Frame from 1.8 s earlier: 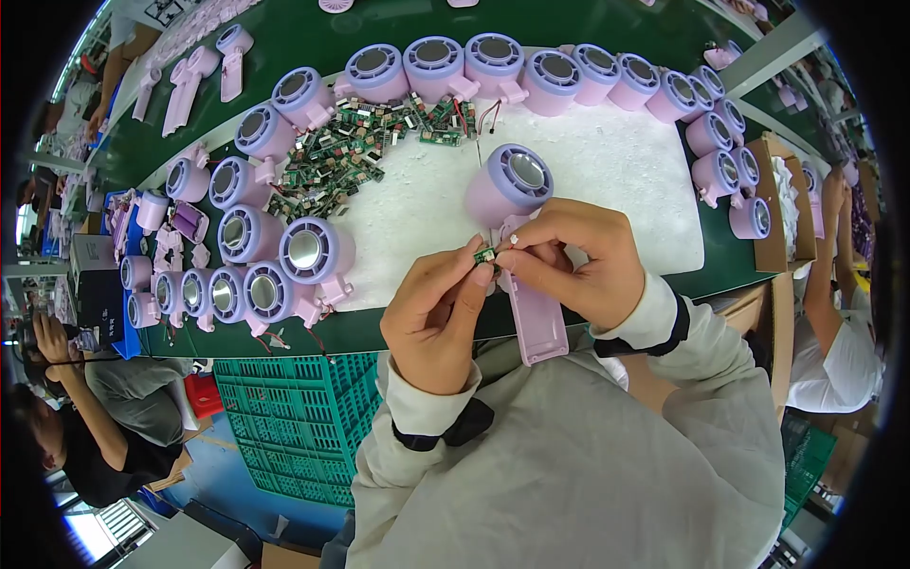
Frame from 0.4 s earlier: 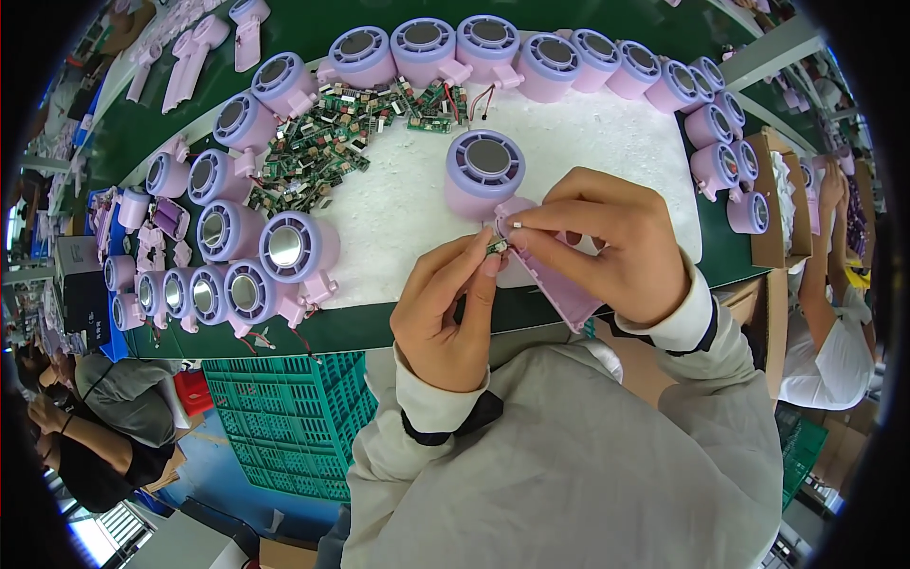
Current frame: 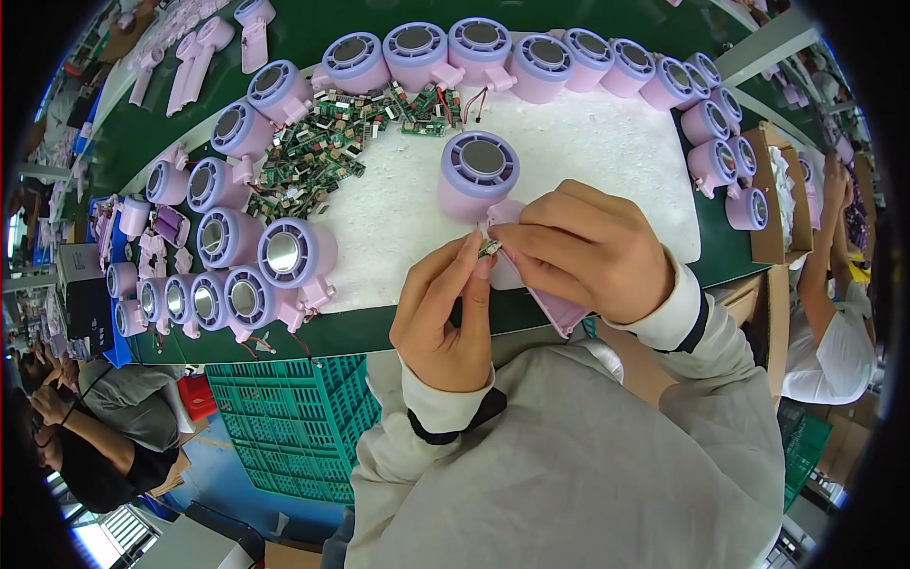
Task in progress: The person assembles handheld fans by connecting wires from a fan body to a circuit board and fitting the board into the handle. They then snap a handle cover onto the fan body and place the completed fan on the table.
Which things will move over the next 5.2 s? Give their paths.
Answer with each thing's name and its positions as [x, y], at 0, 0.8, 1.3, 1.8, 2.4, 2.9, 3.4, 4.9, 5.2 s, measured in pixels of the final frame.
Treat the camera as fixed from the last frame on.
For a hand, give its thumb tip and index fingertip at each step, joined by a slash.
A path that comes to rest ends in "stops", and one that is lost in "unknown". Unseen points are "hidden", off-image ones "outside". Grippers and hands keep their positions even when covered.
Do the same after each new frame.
pink and purple handheld fan: [505, 216] [519, 229] [593, 218] outside outside outside outside hidden hidden
small green circuit board: [489, 248] [502, 260] [574, 173] hidden hidden hidden hidden hidden hidden
pink and purple handheld fan: [255, 31] [255, 31] [255, 31] [255, 31] [255, 31] outside [565, 219] [554, 216] [553, 218]
small green circuit board: hidden hidden hidden hidden hidden [442, 218] [438, 242] [518, 247] [531, 236]
left hand: [480, 268]/[476, 234] [488, 287]/[494, 251] [467, 208]/[450, 141] [401, 168]/[394, 144] [422, 188]/[402, 150] [443, 247]/[434, 216] [446, 264]/[435, 226] [503, 265]/[512, 225] [511, 259]/[523, 219]
right hand: [527, 251]/[506, 232] [536, 265]/[523, 254] [608, 176]/[596, 169] outside [350, 14]/[374, 18] outside [589, 301]/[602, 295] [550, 249]/[546, 234] [553, 253]/[549, 240]

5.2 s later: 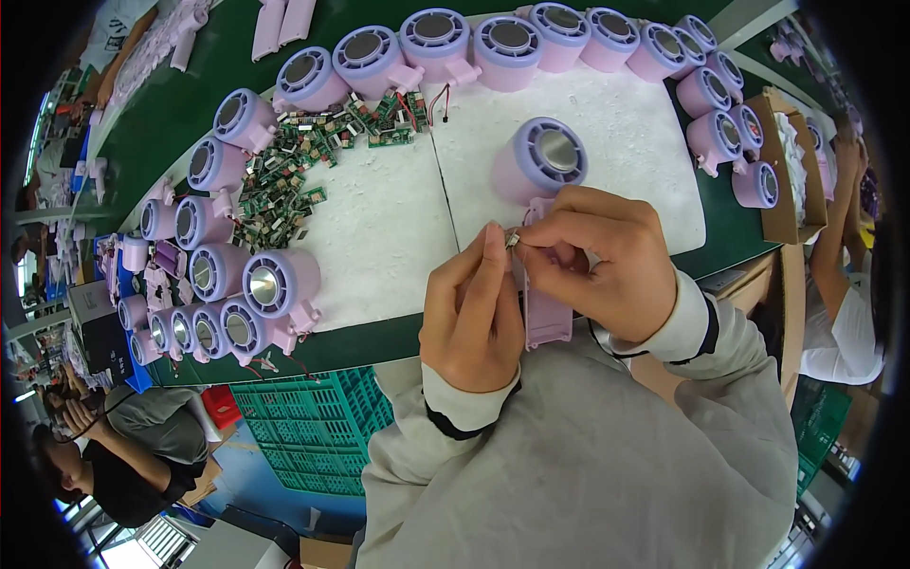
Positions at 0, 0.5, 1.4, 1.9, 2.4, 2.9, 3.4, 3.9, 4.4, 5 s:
pink and purple handheld fan: [539, 213] [545, 209] [538, 204] [539, 210] [542, 215] [538, 208] [544, 219] [546, 228] [547, 232] [544, 218]
small green circuit board: [512, 239] [506, 233] [504, 233] [502, 233] [504, 230] [500, 231] [514, 244] [515, 254] [516, 257] [526, 224]
right hand: [537, 254]/[531, 242] [555, 242]/[530, 224] [540, 235]/[519, 213] [555, 233]/[539, 217] [549, 231]/[526, 215] [543, 236]/[530, 218] [547, 244]/[543, 224] [551, 254]/[547, 240] [551, 260]/[549, 241] [539, 242]/[542, 218]

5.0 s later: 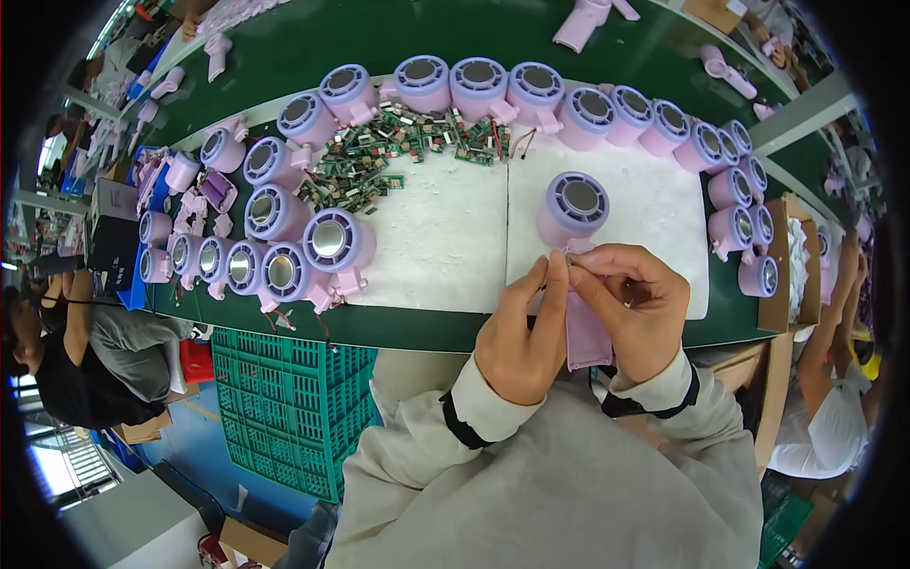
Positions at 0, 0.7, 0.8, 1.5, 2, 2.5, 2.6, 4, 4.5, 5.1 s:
pink and purple handheld fan: [580, 260] [704, 157] [703, 92] [650, 3] [650, 3] hidden hidden hidden hidden hidden
small green circuit board: [567, 259] [676, 118] [686, 50] hidden hidden hidden hidden hidden hidden hidden
pink and purple handheld fan: [583, 20] [583, 20] [583, 20] [583, 20] [583, 20] outside outside [609, 229] [575, 261] [572, 286]
small green circuit board: hidden hidden hidden [511, 246] [498, 248] [509, 251] [511, 252] [483, 251] [547, 334] [567, 367]
left hand: [544, 291]/[560, 254] [436, 166]/[428, 132] [431, 165]/[425, 138] [495, 265]/[505, 233] [488, 270]/[500, 250] [506, 279]/[519, 263] [513, 280]/[519, 265] [490, 270]/[489, 234] [537, 346]/[557, 316] [545, 374]/[576, 351]
right hand: [573, 277]/[581, 257] [706, 120]/[672, 89] [719, 56]/[688, 39] [601, 40]/[635, 58] [630, 57]/[650, 64] [629, 47]/[621, 7] [635, 45]/[621, 11] [599, 320]/[621, 306] [574, 291]/[567, 266] [589, 316]/[576, 300]

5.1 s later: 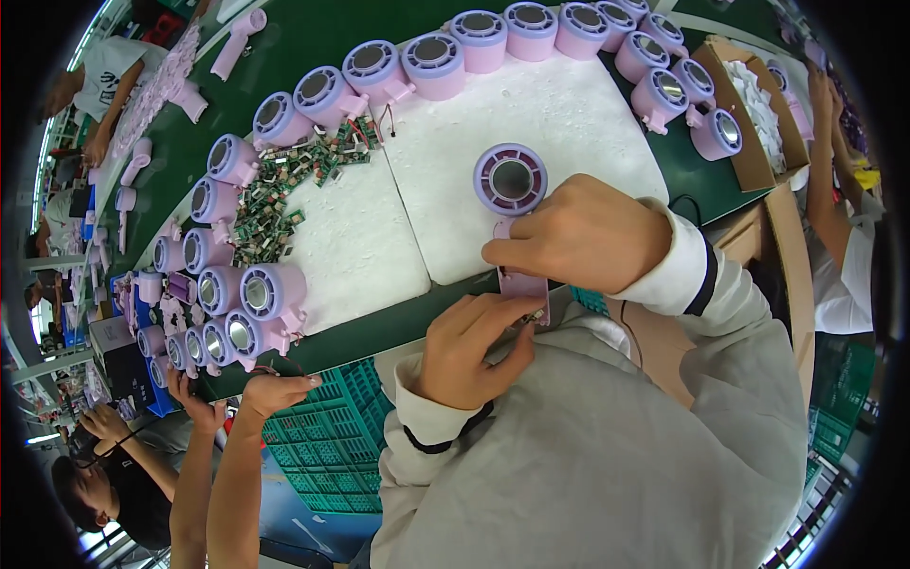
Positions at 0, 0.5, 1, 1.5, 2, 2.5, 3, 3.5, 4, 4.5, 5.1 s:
pink and purple handheld fan: [515, 232] [504, 230] [508, 227] [500, 235] [490, 239] [498, 235] [502, 236] [495, 224] [498, 228] [495, 224] [507, 219]
small green circuit board: [530, 317] [514, 313] [544, 312] [550, 323] [436, 259] [463, 250] [472, 246] [460, 234] [466, 234] [463, 234] [490, 240]
left hand: [514, 331]/[530, 299] [507, 326]/[520, 292] [528, 330]/[545, 300] [529, 337]/[546, 310] [446, 271]/[433, 237] [458, 272]/[453, 231] [470, 270]/[462, 231] [461, 251]/[449, 217] [469, 252]/[459, 218] [467, 253]/[455, 217] [476, 266]/[476, 225]
right hand: [533, 257]/[511, 247] [526, 258]/[491, 241] [519, 262]/[497, 251] [501, 262]/[488, 252] [490, 256]/[474, 244] [501, 257]/[484, 243] [502, 255]/[490, 246] [511, 239]/[477, 225] [519, 247]/[499, 236] [502, 243]/[485, 230] [521, 231]/[507, 217]

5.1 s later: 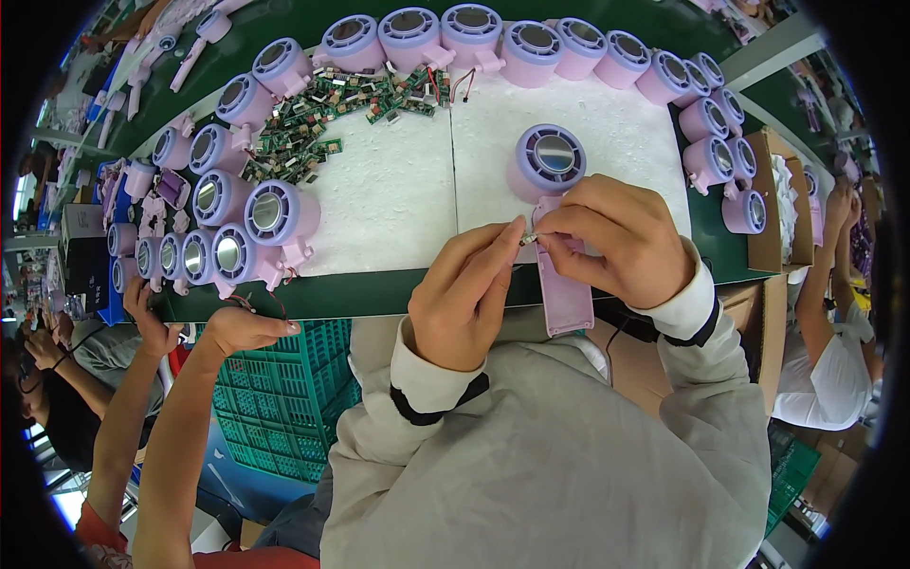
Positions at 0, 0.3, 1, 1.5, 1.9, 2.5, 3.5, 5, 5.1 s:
pink and purple handheld fan: [555, 222] [549, 218] [566, 280] [576, 247] outside outside stops
small green circuit board: [528, 238] [520, 238] [531, 241] [572, 218] outside hidden hidden hidden hidden
pink and purple handheld fan: hidden outside outside outside outside outside outside [502, 222] [503, 218]
small green circuit board: hidden hidden hidden hidden hidden [430, 206] hidden [493, 232] [488, 223]
left hand: [502, 258]/[521, 218] [495, 260]/[507, 224] [516, 267]/[522, 229] [526, 250]/[535, 183] [404, 141]/[399, 110] [431, 216]/[429, 190] [435, 243]/[430, 222] [492, 257]/[497, 227] [483, 244]/[486, 214]
right hand: [559, 238]/[554, 220] [545, 244]/[544, 225] [548, 254]/[550, 244] [604, 207]/[603, 200] outside outside outside [501, 238]/[497, 222] [502, 237]/[498, 221]

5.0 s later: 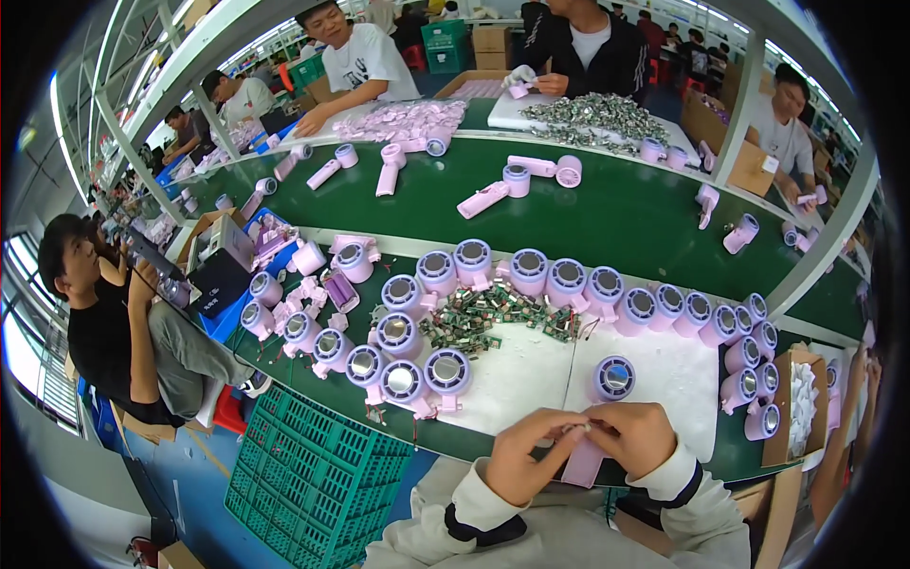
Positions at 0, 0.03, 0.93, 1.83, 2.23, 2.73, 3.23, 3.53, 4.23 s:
pink and purple handheld fan: [599, 420] [599, 418] [606, 440] [611, 429] [612, 425] [614, 421] [610, 438] [608, 430] [607, 424]
small green circuit board: [583, 427] [582, 421] [573, 436] [578, 430] [578, 436] [583, 436] [577, 456] [579, 442] [581, 431]
left hand: [578, 442]/[586, 424] [575, 433]/[583, 415] [566, 439]/[573, 419] [570, 443]/[574, 417] [567, 446]/[574, 423] [570, 451]/[581, 427] [562, 465]/[579, 447] [566, 453]/[579, 435] [568, 441]/[578, 421]
right hand: [586, 432]/[585, 421] [586, 432]/[586, 421] [591, 457]/[591, 446] [601, 444]/[598, 430] [600, 445]/[599, 429] [602, 450]/[601, 432] [593, 463]/[595, 447] [592, 450]/[592, 435] [599, 442]/[601, 428]

